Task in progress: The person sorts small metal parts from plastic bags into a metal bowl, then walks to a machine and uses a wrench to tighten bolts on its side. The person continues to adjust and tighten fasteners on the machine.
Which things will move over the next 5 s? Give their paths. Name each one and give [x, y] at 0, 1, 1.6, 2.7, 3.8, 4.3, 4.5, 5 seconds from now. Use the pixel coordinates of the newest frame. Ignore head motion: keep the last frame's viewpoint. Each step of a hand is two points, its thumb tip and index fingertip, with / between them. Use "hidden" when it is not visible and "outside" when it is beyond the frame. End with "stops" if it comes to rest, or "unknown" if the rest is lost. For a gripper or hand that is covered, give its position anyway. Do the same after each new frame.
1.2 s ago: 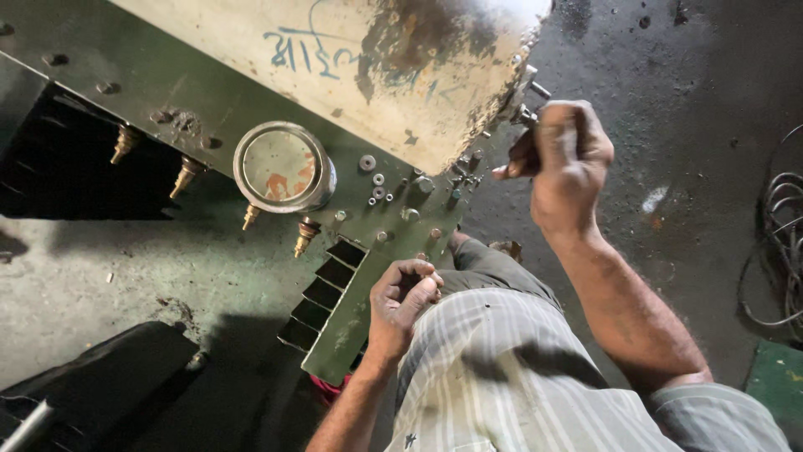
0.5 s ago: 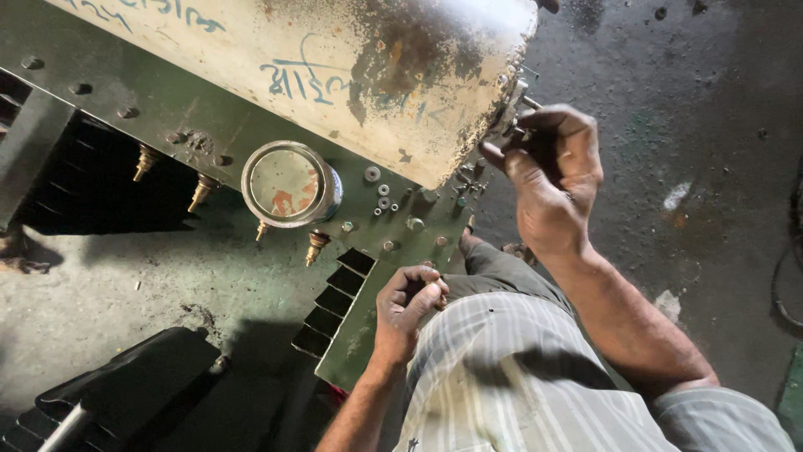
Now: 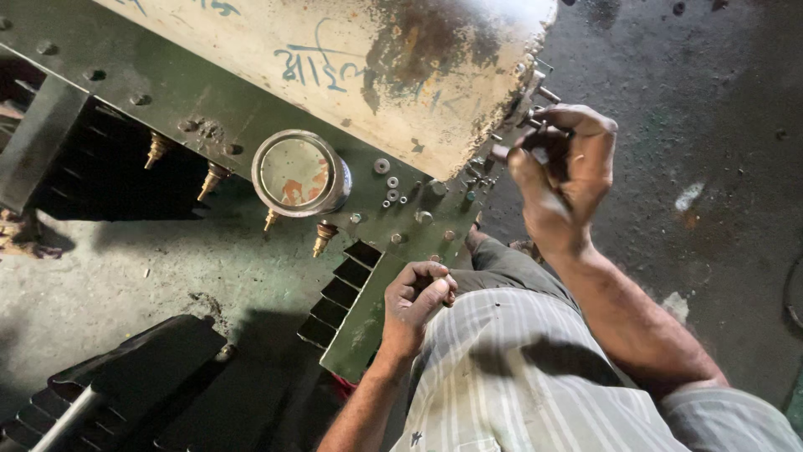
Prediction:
left hand: [440, 285]/[442, 274] [444, 282]/[445, 272] [447, 283]/[449, 273] [446, 284]/[447, 274] [451, 292]/[452, 284] [448, 286]/[448, 276] [443, 293]/[442, 282] [485, 237]/[485, 224]
right hand: [547, 141]/[554, 125] [562, 130]/[541, 141] [543, 128]/[543, 121] [521, 127]/[533, 114] [550, 160]/[556, 144] [443, 169]/[428, 156] [445, 187]/[442, 184] [486, 78]/[483, 63]

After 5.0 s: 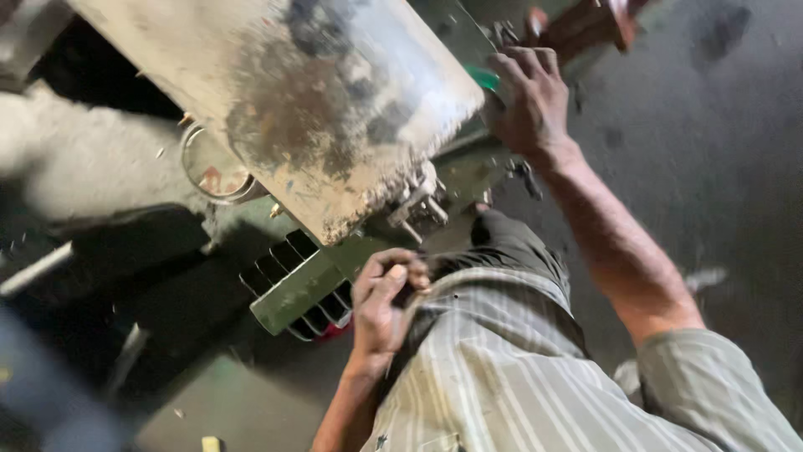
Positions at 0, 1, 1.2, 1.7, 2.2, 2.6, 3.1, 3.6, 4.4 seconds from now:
long screwdriver with green and black handle: [482, 78] [699, 69] [510, 98] [397, 144] [442, 103] [435, 177] [433, 195] [442, 227] [433, 224]
left hand: [395, 269]/[404, 255] [381, 173]/[402, 140] [389, 166]/[408, 139] [385, 165]/[411, 132] [384, 177]/[400, 156] [381, 184]/[397, 158] [388, 174]/[400, 148] [395, 176]/[404, 153] [397, 174]/[407, 152]
right hand: [486, 98]/[487, 82] outside/[762, 0] [701, 19]/[584, 6] [490, 27]/[417, 21] outside [430, 213]/[407, 169] [412, 223]/[408, 183] [418, 265]/[385, 221] [422, 226]/[400, 200]

